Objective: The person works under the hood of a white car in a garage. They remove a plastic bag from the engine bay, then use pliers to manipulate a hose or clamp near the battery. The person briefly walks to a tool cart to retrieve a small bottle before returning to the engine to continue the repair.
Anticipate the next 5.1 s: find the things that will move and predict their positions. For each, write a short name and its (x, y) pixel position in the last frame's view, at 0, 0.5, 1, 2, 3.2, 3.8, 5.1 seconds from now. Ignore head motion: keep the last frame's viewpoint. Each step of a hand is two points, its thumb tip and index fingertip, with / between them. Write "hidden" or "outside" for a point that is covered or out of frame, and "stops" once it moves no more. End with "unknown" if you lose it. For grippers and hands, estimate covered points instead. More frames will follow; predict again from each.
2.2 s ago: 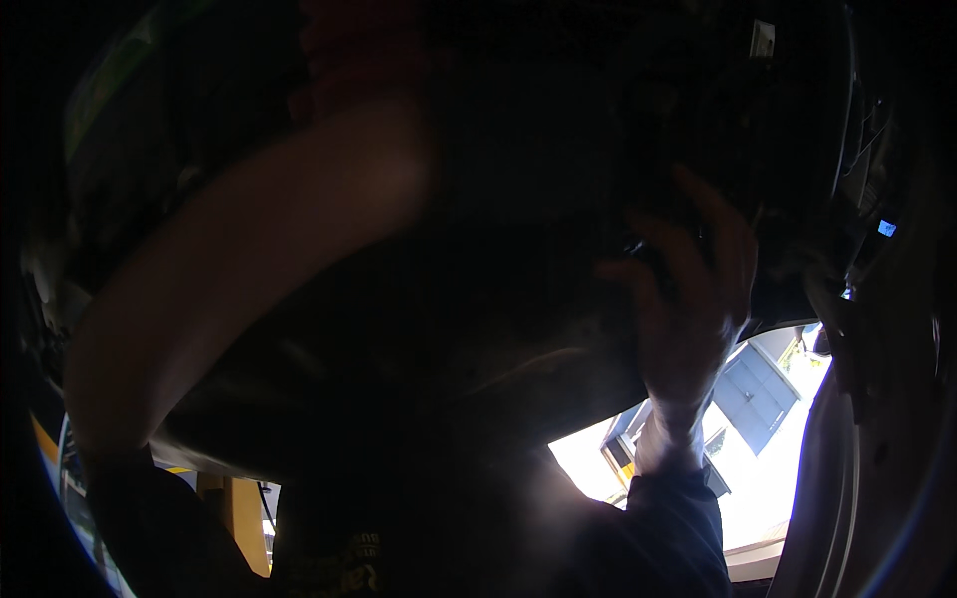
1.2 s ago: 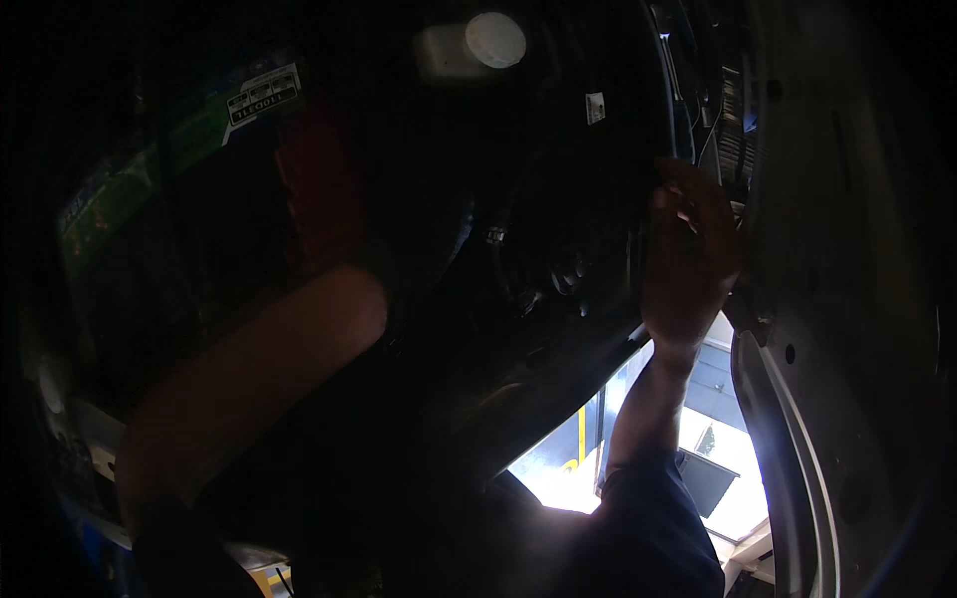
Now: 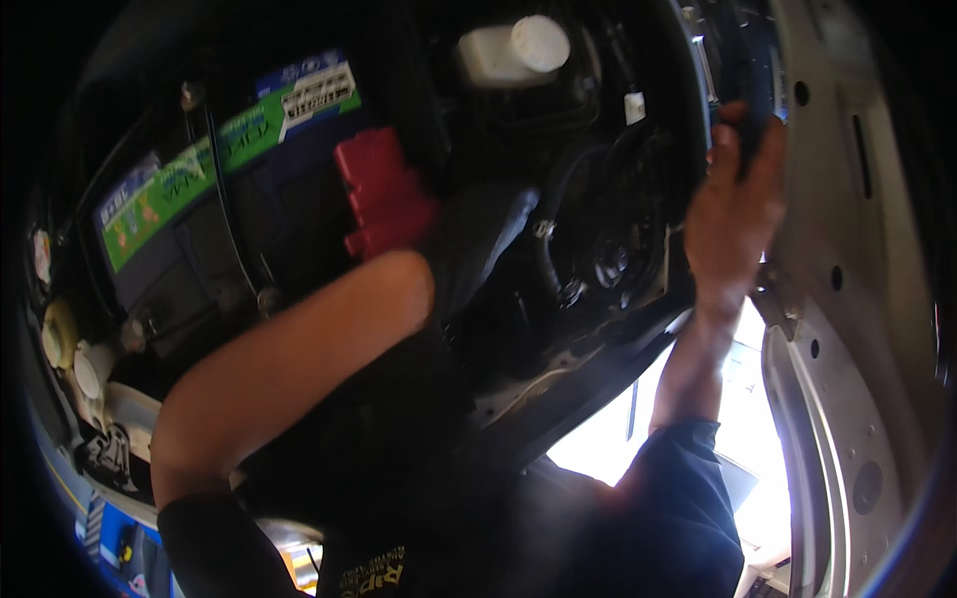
pliers with dark handles: (743, 102) (692, 187) (670, 203) (667, 218) (665, 200) (669, 188) (670, 196)
left hand: (527, 190)/(538, 201) (587, 206)/(619, 182) (622, 235)/(637, 227) (600, 251)/(596, 242) (569, 183)/(555, 195) (511, 211)/(511, 223) (527, 205)/(532, 218)
right hand: (723, 135)/(729, 115) (678, 221)/(683, 197) (670, 233)/(714, 96) (706, 213)/(711, 138) (739, 189)/(751, 122) (741, 174)/(754, 110) (773, 208)/(824, 173)

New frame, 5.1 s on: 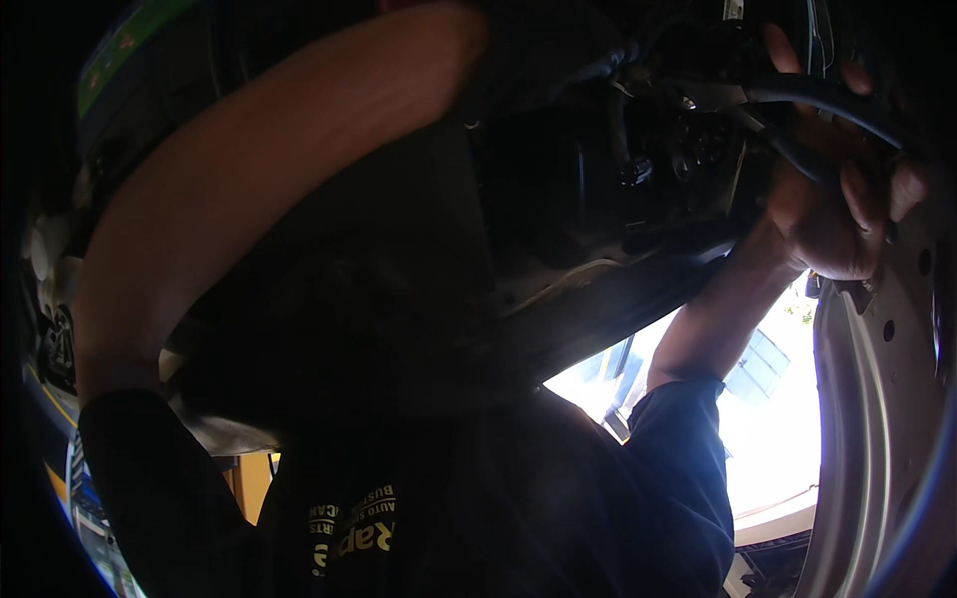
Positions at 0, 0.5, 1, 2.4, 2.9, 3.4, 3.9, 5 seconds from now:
pliers with dark handles: (778, 108) (808, 264) (758, 307) (645, 158) (653, 164) (652, 167) (659, 164) (662, 160)
left hand: (600, 72)/(602, 89) (758, 123)/(728, 136) (806, 163)/(793, 131) (608, 66)/(623, 72) (583, 88)/(606, 76) (582, 93)/(606, 73) (606, 127)/(632, 112) (578, 81)/(597, 67)

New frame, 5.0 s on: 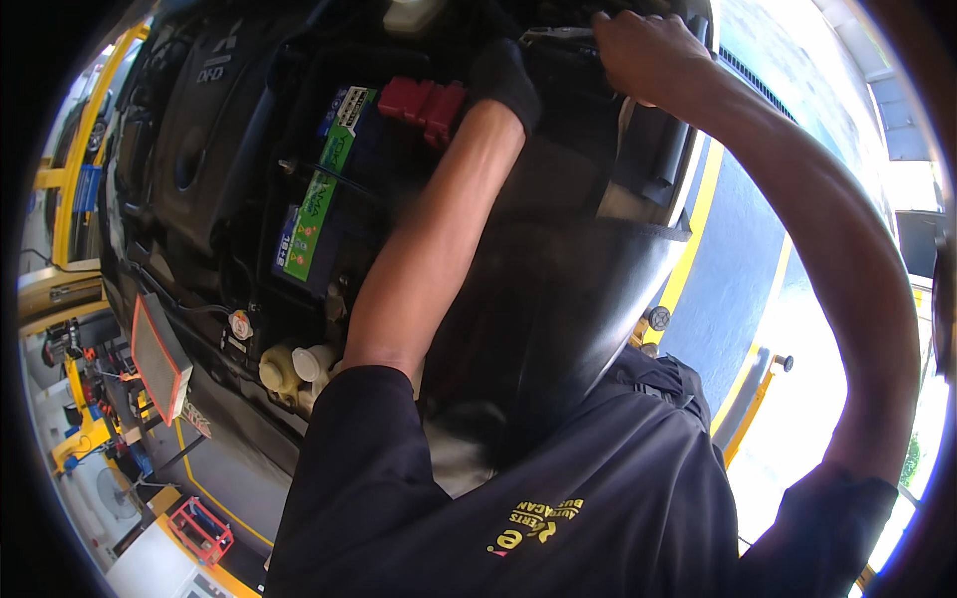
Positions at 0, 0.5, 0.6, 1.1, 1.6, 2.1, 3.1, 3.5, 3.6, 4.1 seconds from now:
left hand: (529, 63)/(523, 48) (533, 56)/(523, 33) (519, 59)/(508, 32) (523, 77)/(536, 66) (549, 72)/(559, 68) (552, 72)/(564, 68) (549, 55)/(562, 51) stops
right hand: (631, 61)/(619, 43) (645, 63)/(647, 58) (642, 60)/(636, 49) (661, 40)/(649, 23) (671, 48)/(661, 34) (675, 53)/(661, 36) unknown

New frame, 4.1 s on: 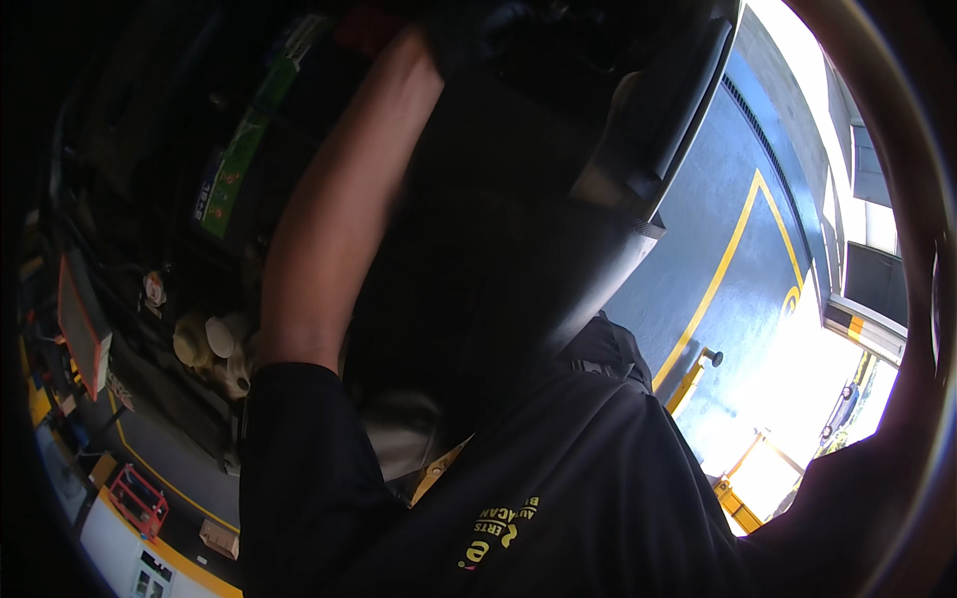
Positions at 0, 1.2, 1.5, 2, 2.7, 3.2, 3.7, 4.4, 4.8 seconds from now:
pliers with dark handles: hidden outside (636, 53) (409, 107) (448, 175) outside outside hidden hidden
black Valvoline fender cover: (471, 277) (471, 277) (461, 321) (395, 435) (396, 275) (470, 244) stops
left hand: (544, 19)/(554, 21) (342, 371)/(319, 358) (377, 389)/(352, 400) (311, 261)/(258, 249) (177, 412)/(175, 412) outside outside outside outside

